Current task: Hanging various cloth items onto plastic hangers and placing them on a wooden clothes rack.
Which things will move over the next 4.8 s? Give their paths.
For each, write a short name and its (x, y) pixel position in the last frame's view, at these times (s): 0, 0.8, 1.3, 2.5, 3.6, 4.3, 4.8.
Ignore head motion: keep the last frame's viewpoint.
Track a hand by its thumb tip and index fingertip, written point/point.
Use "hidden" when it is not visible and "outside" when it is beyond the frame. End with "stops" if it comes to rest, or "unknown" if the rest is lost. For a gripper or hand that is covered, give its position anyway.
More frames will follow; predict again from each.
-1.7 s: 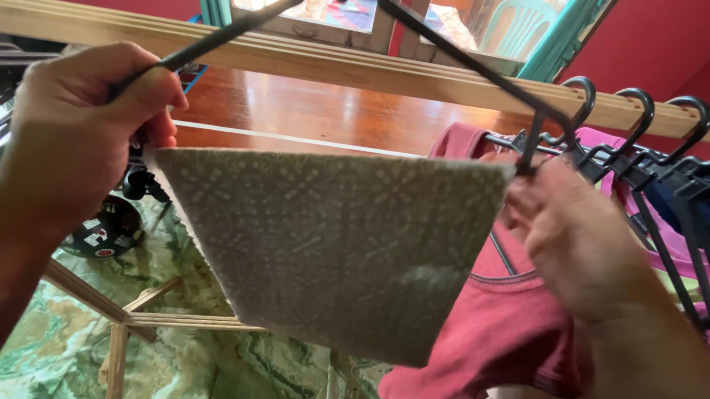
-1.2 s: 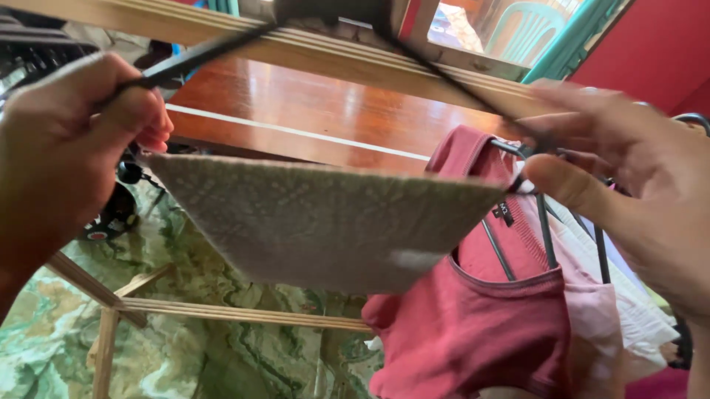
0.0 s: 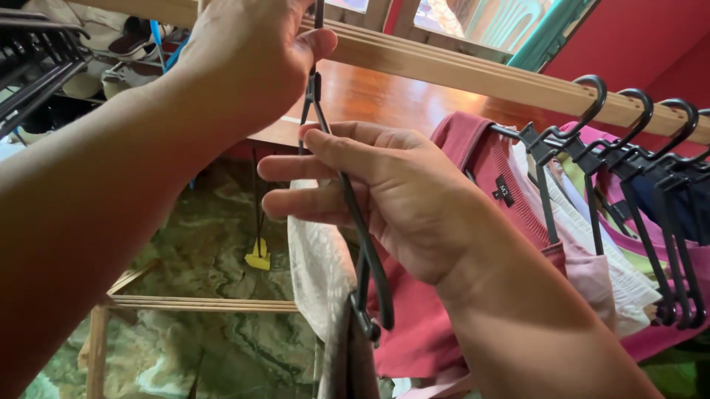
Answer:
light grey patterned cloth: (322, 283) (313, 273) (350, 301) (501, 200) stops
black plastic hanger: (333, 166) (343, 180) (411, 190) (582, 147) stops
dark grey scarf with cream border: hidden hidden hidden outside outside (659, 239) (396, 124)
left hand: (335, 31)/outside (323, 148)/(316, 116) (400, 191)/(410, 144) outside outside (499, 120)/(517, 136) (173, 108)/(190, 117)
right hand: (317, 127)/(291, 140) (333, 225)/(319, 218) (378, 241)/(369, 237) outside outside outside (446, 177)/(409, 96)

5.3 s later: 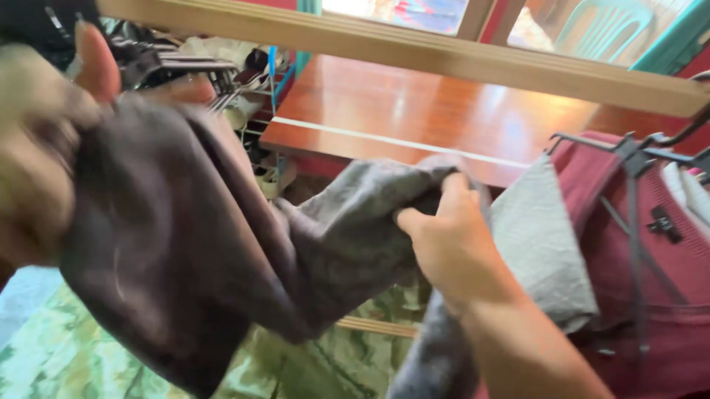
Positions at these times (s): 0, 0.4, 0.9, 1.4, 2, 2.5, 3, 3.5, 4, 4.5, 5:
dark grey scarf with cream border: (255, 244) (271, 195) (340, 182) (379, 206) (354, 199) (403, 206) (440, 211) (451, 204) (530, 175) (379, 287) (347, 271)
right hand: (393, 217)/(416, 180) (246, 272)/(305, 78) (379, 151)/(412, 76) (463, 56)/(431, 51) (338, 105)/(344, 61) (463, 6)/(440, 1) outside outside (699, 24)/(707, 23) (424, 225)/(443, 116) (367, 211)/(363, 203)

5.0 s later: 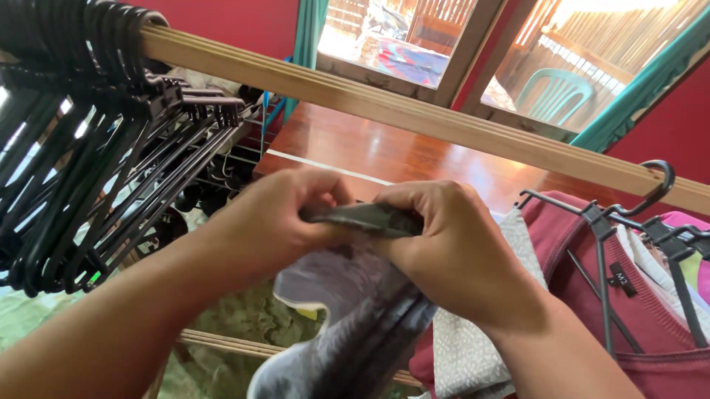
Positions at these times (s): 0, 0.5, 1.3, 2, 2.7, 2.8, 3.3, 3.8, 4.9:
dark grey scarf with cream border: (349, 294) (397, 276) (362, 281) (385, 259) (429, 226) (445, 235) (420, 231) (400, 257) (351, 241)
left hand: (344, 240)/(341, 222) (295, 202)/(295, 198) (277, 229)/(271, 223) (364, 189)/(345, 140) (308, 251)/(299, 240) (292, 248)/(284, 237) (225, 154)/(220, 144) (160, 132)/(179, 124) (257, 224)/(310, 239)
right hand: (372, 237)/(367, 229) (494, 200)/(488, 189) (490, 210)/(482, 203) (399, 166)/(390, 148) (628, 38)/(582, 50) (677, 42)/(628, 45) outside/(675, 102) (631, 166)/(592, 161) (440, 108)/(401, 111)

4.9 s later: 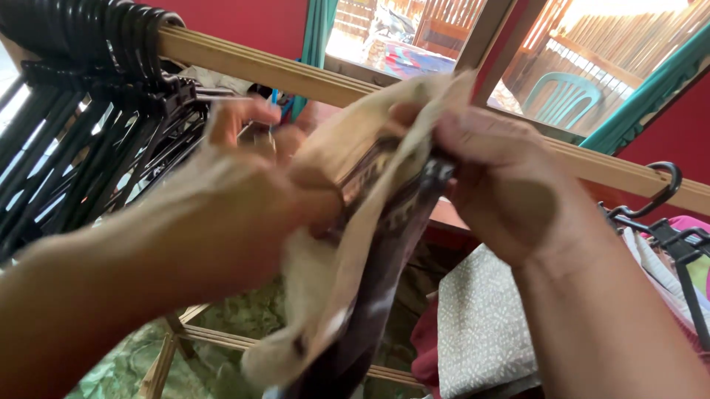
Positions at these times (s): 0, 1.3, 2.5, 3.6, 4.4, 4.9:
dark grey scarf with cream border: (361, 238) (301, 210) (330, 281) (378, 300) (345, 346) (406, 298)
black plastic hanger: hidden hidden hidden (183, 138) (368, 197) (483, 280)
left hand: (270, 221)/(321, 236) (196, 68)/(193, 44) (231, 121)/(231, 75) (147, 173)/(159, 128) (293, 219)/(333, 181) (391, 292)/(384, 295)
right hand: (448, 110)/(410, 113) (493, 128)/(465, 128) (404, 257)/(384, 274) (441, 236)/(422, 233) (401, 371)/(364, 340) (436, 225)/(421, 218)

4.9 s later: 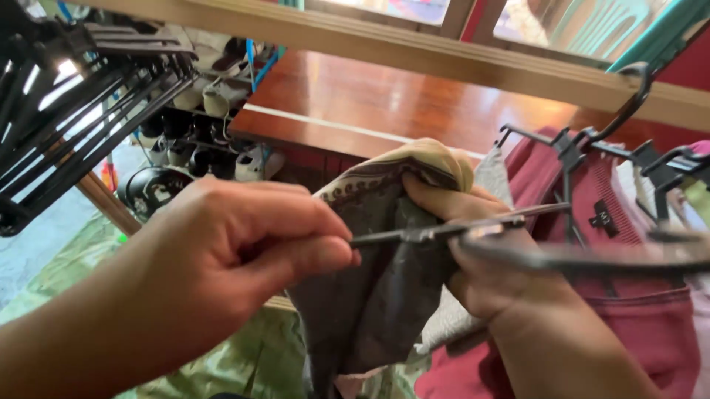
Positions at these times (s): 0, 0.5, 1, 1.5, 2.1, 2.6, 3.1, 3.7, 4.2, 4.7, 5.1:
dark grey scarf with cream border: (383, 260) (367, 272) (330, 288) (320, 286) (355, 238) (320, 291) (336, 268) (331, 250) (317, 226) (274, 185) (321, 261)
black plastic hanger: (444, 233) (453, 193) (441, 221) (407, 157) (499, 271) (434, 194) (433, 233) (417, 226) (424, 237) (465, 214) (468, 143)
left hand: (338, 251)/(337, 257) (330, 280)/(307, 245) (302, 239)/(300, 233) (296, 183)/(289, 156) (340, 237)/(358, 236) (330, 196)/(347, 270) (321, 199)/(343, 216) (334, 222)/(327, 236) (250, 142)/(235, 162) (78, 116)/(86, 107) (196, 276)/(203, 220)
right hand: (411, 179)/(396, 175) (387, 186)/(392, 161) (353, 190)/(348, 185) (350, 199)/(375, 167) (379, 178)/(383, 165) (363, 217)/(365, 208) (353, 233)/(393, 145) (475, 200)/(438, 194) (458, 214)/(442, 212) (500, 176)/(500, 190) (512, 102)/(503, 146)

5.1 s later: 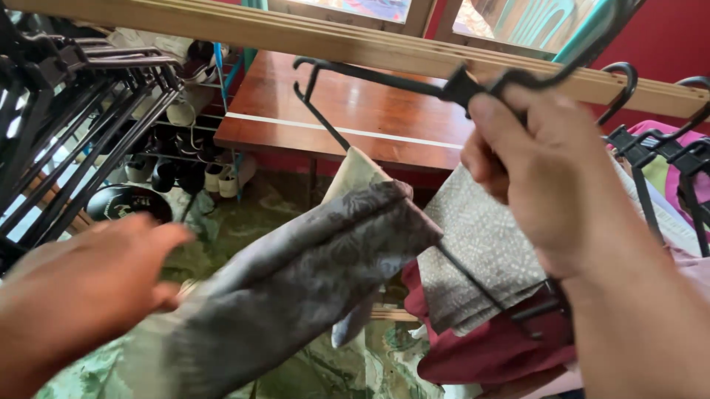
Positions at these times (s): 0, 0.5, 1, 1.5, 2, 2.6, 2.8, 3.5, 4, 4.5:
dark grey scarf with cream border: (311, 272) (367, 275) (363, 264) (331, 247) (318, 264) (267, 242) (290, 223) (334, 197) (334, 253) (348, 283)
black plastic hanger: (444, 144) (402, 129) (413, 124) (431, 115) (436, 95) (363, 64) (373, 80) (337, 79) (385, 100) (353, 109)
left hand: (176, 299)/(177, 239) (361, 211)/(342, 182) (366, 200)/(366, 203) (268, 195)/(279, 173) (310, 221)/(315, 181) (187, 85)/(208, 45) (271, 111)/(242, 67) (229, 147)/(191, 115) (278, 157)/(238, 68) (206, 203)/(268, 146)
right hand: (482, 103)/(477, 145) (415, 97)/(397, 119) (426, 83)/(411, 110) (463, 61)/(435, 77) (501, 32)/(464, 58) (441, 119)/(433, 121) (382, 117)/(383, 133) (479, 67)/(509, 60) (409, 144)/(387, 145) (415, 152)/(391, 170)

